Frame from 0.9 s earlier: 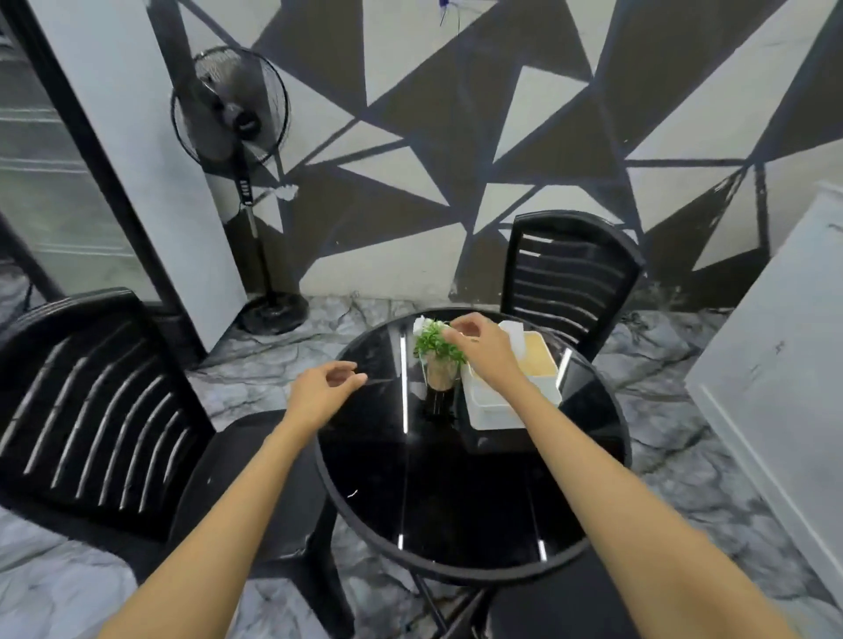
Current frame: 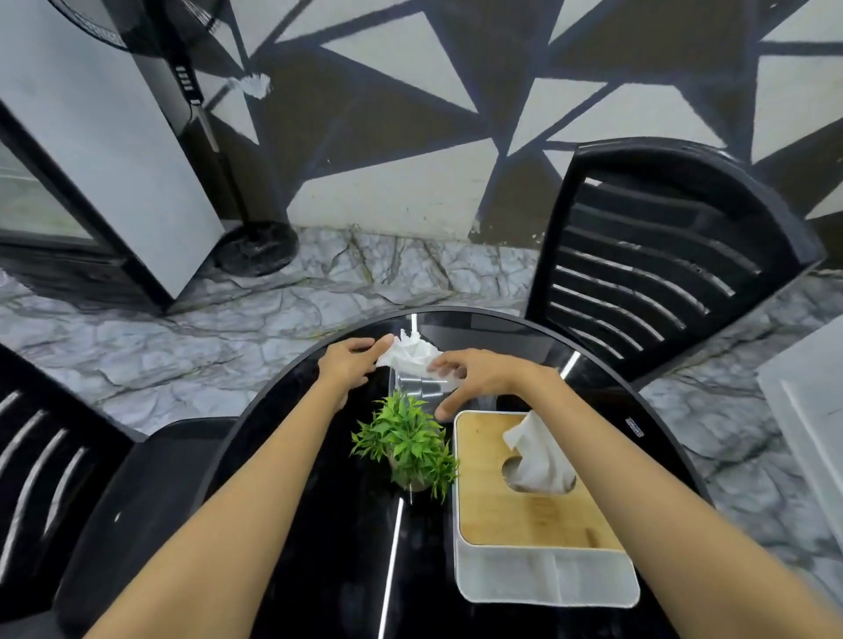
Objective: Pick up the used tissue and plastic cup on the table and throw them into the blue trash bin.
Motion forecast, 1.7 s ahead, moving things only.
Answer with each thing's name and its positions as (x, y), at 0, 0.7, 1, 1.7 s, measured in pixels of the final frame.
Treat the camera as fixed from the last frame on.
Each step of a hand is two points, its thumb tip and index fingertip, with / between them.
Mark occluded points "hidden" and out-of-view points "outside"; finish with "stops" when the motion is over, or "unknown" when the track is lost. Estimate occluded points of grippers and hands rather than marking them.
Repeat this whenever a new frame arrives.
crumpled white tissue: (408, 352) (313, 354) (58, 498) outside
clear plastic cup: (424, 386) (400, 324) (157, 366) outside
left hand: (391, 336)/(378, 346) (293, 343)/(284, 342) (64, 455)/(55, 450) outside
right hand: (432, 414)/(424, 368) (401, 346)/(404, 301) (123, 419)/(199, 312) outside

